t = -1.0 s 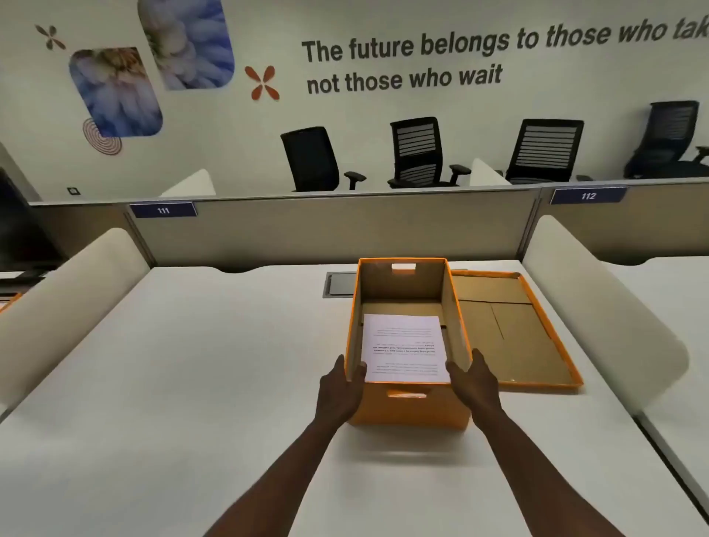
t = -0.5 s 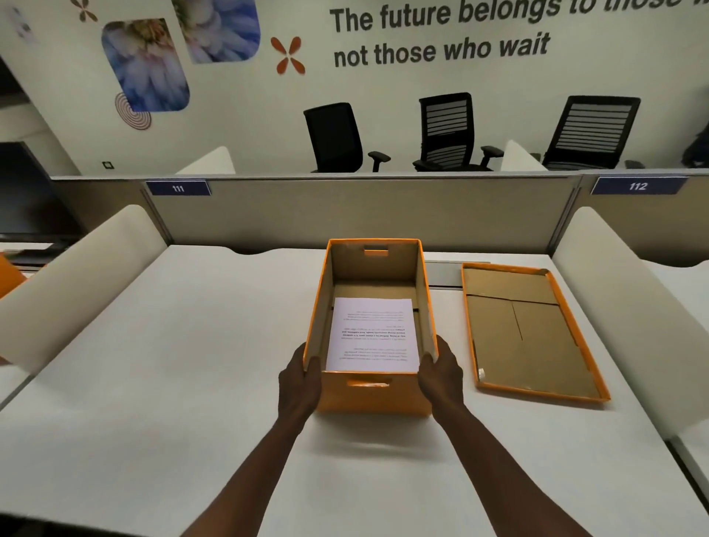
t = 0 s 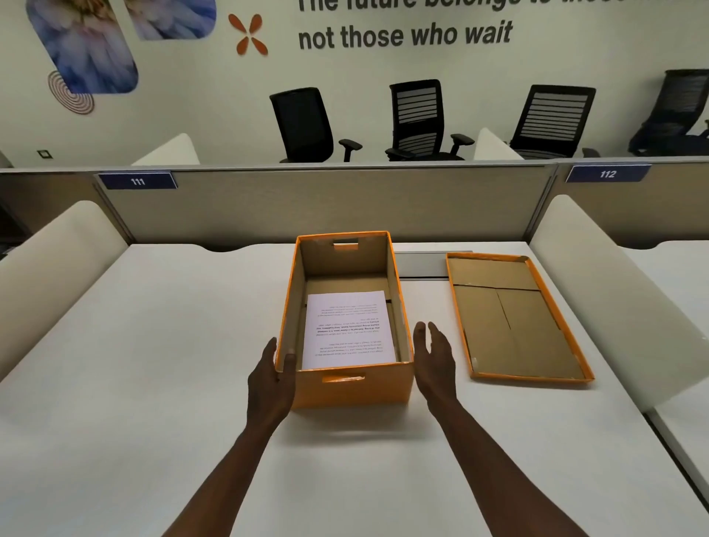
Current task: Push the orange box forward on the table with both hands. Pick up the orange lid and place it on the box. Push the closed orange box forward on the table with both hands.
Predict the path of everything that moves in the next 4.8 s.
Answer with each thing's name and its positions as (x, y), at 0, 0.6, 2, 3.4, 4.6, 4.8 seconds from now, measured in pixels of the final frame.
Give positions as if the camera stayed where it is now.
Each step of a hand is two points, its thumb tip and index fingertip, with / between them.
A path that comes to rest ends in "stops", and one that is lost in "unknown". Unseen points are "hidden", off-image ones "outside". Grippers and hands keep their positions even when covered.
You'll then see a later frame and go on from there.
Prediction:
orange cardboard box: (347, 321) (334, 334) stops
orange box lid: (514, 317) (510, 330) (542, 259) (344, 296) (352, 303) (353, 304)
left hand: (290, 351)/(278, 339) (341, 351)/(331, 325) (455, 332)/(424, 293) (315, 378)/(292, 315) (314, 280)/(292, 260) (318, 281)/(296, 263)
right hand: (415, 328)/(428, 324) (459, 376)/(471, 378) (708, 367)/(676, 329) (406, 332)/(415, 315) (375, 283)/(396, 262) (375, 284)/(395, 265)

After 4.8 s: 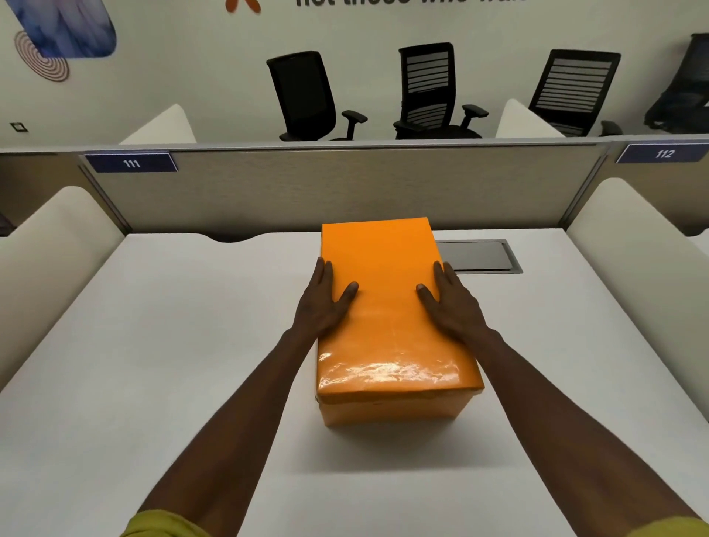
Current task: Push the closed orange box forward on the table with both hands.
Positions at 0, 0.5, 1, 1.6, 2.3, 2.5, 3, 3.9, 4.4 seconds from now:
orange cardboard box: (392, 368) (386, 376) (381, 382) (284, 363) (75, 314) (66, 315) (42, 325) (34, 335) (6, 331)
orange box lid: (389, 306) (384, 307) (385, 306) (297, 288) (121, 260) (118, 264) (102, 269) (93, 273) (61, 271)
left hand: (355, 284)/(326, 262) (339, 323)/(319, 305) (332, 374)/(324, 346) (219, 359)/(215, 331) (42, 318)/(51, 302) (42, 320)/(51, 305) (77, 354)/(40, 307) (60, 365)/(48, 318) (24, 366)/(11, 318)
right hand: (421, 287)/(439, 263) (446, 327)/(463, 311) (464, 354)/(460, 354) (372, 334)/(368, 335) (175, 288)/(191, 295) (164, 293)/(198, 290) (123, 349)/(162, 291) (127, 359)/(116, 313) (94, 360)/(81, 315)

